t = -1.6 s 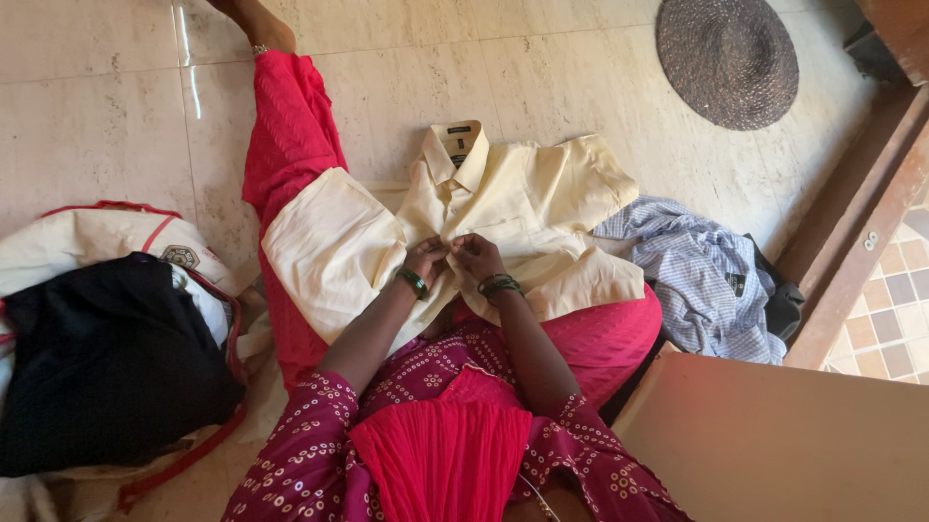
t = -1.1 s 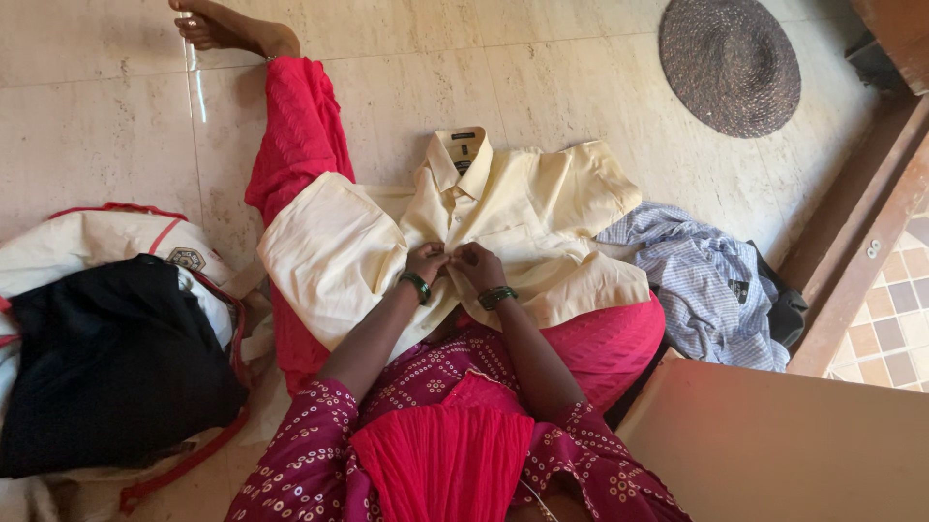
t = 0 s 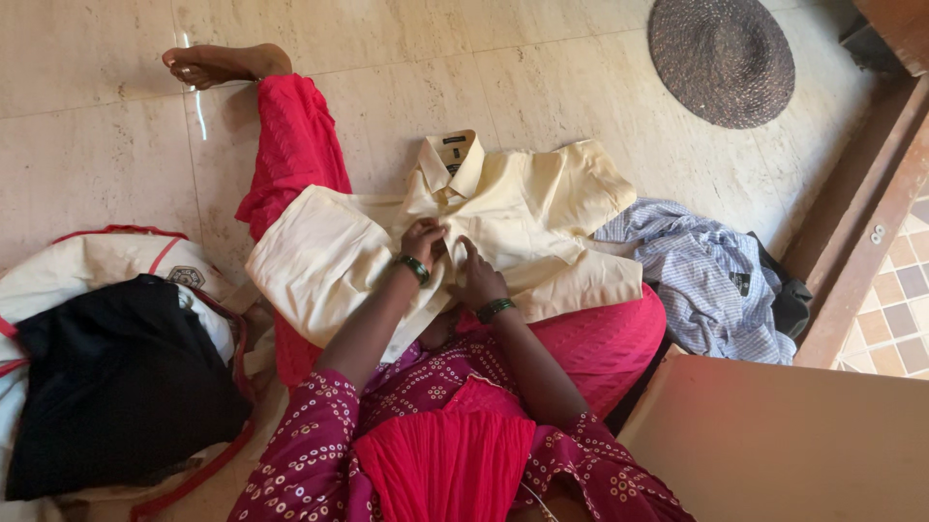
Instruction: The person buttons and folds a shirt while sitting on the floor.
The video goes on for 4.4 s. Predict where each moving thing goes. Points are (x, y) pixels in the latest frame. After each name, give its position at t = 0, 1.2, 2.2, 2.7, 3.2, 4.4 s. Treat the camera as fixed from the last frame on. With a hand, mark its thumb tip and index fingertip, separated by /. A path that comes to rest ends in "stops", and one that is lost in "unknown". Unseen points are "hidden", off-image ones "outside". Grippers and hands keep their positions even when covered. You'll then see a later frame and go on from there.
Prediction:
left hand: (445, 227)/(437, 219) (441, 281)/(442, 274) (442, 278)/(427, 281) (455, 304)/(460, 290) (449, 313)/(449, 306) (458, 314)/(455, 305)
right hand: (450, 288)/(464, 238) (479, 270)/(478, 267) (491, 258)/(491, 262) (490, 268)/(494, 264) (472, 294)/(478, 292) (470, 300)/(482, 298)

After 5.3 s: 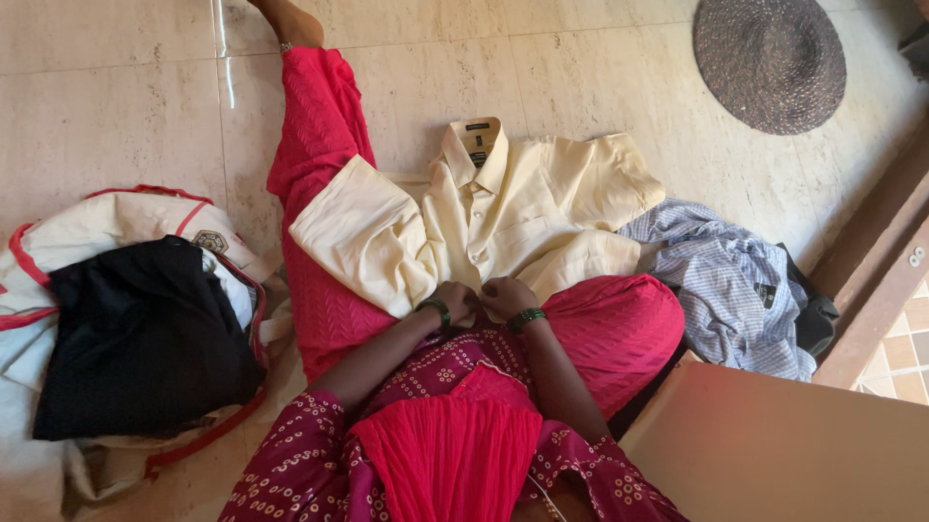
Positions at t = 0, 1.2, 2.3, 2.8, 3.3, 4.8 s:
pale yellow short-sleeved shirt: (488, 228) (487, 224) (487, 224) (489, 218) (499, 208) (498, 213)
left hand: (475, 305)/(476, 305) (472, 280)/(472, 274) (467, 277)/(461, 275) (475, 238)/(463, 224) (485, 151)/(470, 145) (455, 290)/(436, 268)
right hand: (480, 296)/(486, 292) (476, 285)/(479, 281) (470, 280)/(480, 275) (477, 268)/(497, 246) (535, 240)/(541, 235) (525, 306)/(534, 306)

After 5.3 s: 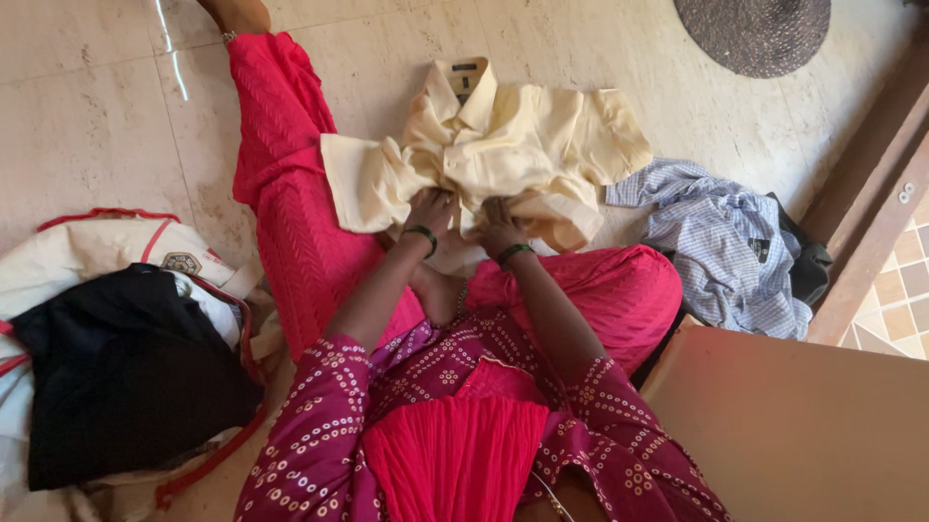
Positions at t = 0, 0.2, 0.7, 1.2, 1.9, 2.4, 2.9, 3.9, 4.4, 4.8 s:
pale yellow short-sleeved shirt: (479, 160) (486, 124) (472, 150) (467, 183) (473, 167) (471, 171) (469, 172) (475, 180) stops
left hand: (448, 209)/(457, 192) (421, 170)/(432, 146) (324, 219)/(337, 209) (440, 249)/(443, 244) (426, 244)/(428, 241) (434, 249)/(434, 246) (447, 253)/(444, 249) (469, 271)/(470, 269) (464, 266)/(463, 261) (461, 268)/(460, 264)
right hand: (473, 237)/(471, 227) (519, 199)/(521, 193) (546, 243)/(550, 240) (476, 263)/(491, 263) (460, 253)/(474, 246) (465, 248)/(469, 245) (469, 246)/(480, 240) (468, 267)/(478, 263) (466, 266)/(470, 264) (468, 269)/(471, 266)

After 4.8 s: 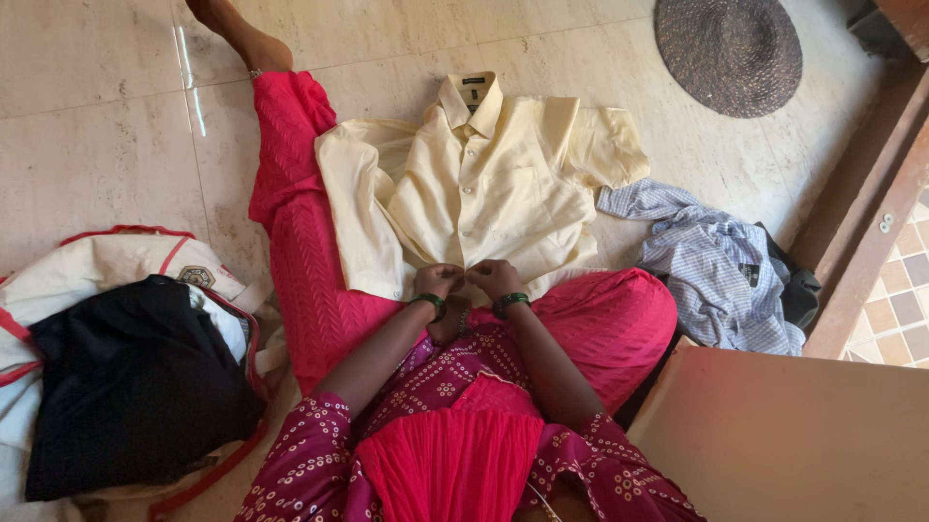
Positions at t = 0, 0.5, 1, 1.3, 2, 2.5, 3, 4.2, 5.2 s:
left hand: (463, 274)/(461, 271) (461, 270)/(459, 269) (457, 269)/(446, 257) (460, 268)/(451, 260) (459, 267)/(453, 263) (458, 267)/(450, 257) (458, 265)/(452, 256) (458, 258)/(446, 255) (435, 263)/(434, 258)
right hand: (470, 275)/(473, 272) (464, 274)/(471, 275) (463, 272)/(465, 272) (466, 272)/(470, 268) (463, 276)/(468, 266) (460, 274)/(467, 265) (462, 272)/(470, 264) (463, 263)/(468, 268) (489, 281)/(498, 284)

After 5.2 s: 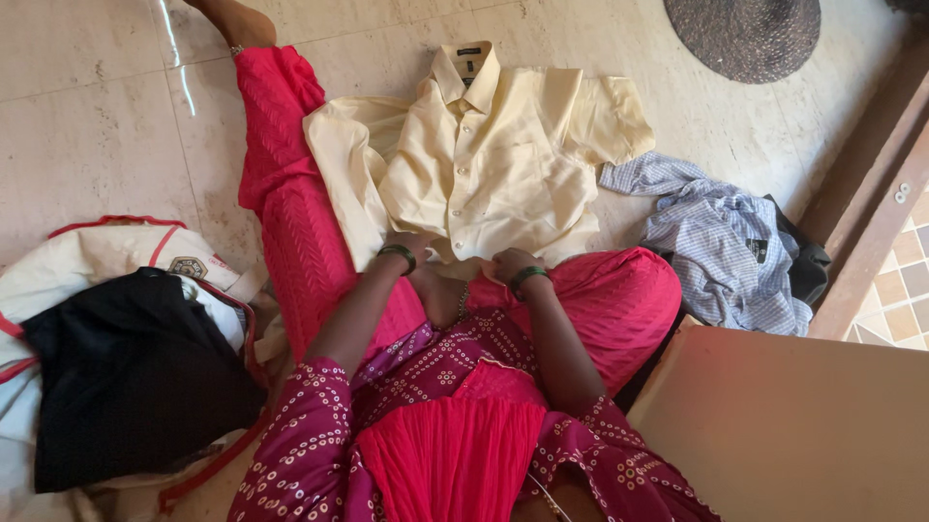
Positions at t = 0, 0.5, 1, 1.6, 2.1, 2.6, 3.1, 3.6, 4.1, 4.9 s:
pale yellow short-sleeved shirt: (470, 167) (472, 165) (463, 191) (469, 168) (468, 173) (467, 178) stops
left hand: (433, 248)/(431, 243) (370, 208)/(378, 198) (412, 310)/(404, 311) (430, 287)/(429, 284) (456, 290)/(451, 290) (458, 306)/(456, 303) (478, 277)/(477, 278) (467, 270)/(471, 266) stops
right hand: (488, 266)/(497, 268) (577, 233)/(585, 232) (527, 308)/(527, 303) (503, 289)/(507, 288) (486, 280)/(495, 281) (474, 286)/(483, 283) (478, 273)/(487, 273) (479, 271)/(488, 268) (480, 277)/(480, 274) (479, 269)/(484, 266)

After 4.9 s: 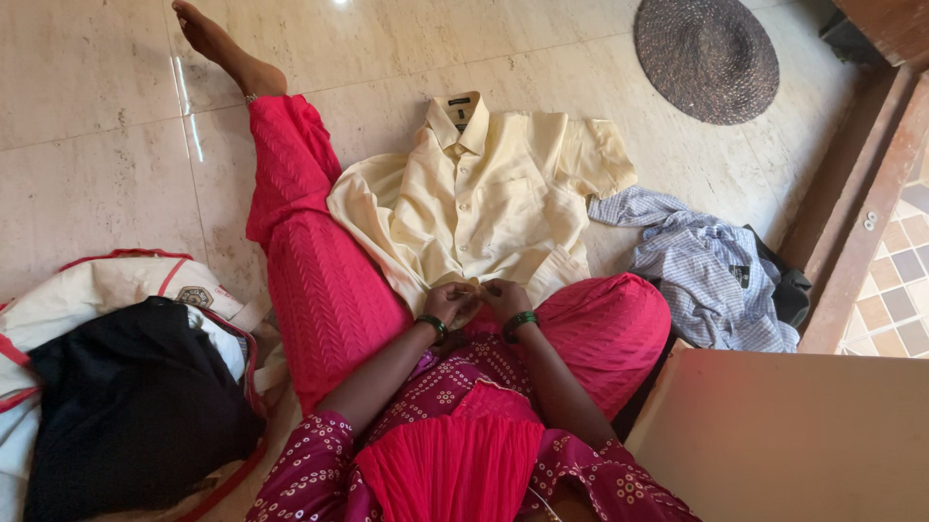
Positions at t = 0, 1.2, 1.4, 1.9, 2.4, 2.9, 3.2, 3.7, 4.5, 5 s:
left hand: (472, 295)/(474, 289) (472, 296)/(471, 293) (470, 299)/(469, 295) (470, 293)/(473, 288) (470, 294)/(470, 291) (469, 289)/(461, 284) (463, 285)/(458, 278) (465, 281)/(464, 271) (471, 280)/(474, 275) (469, 284)/(466, 276)

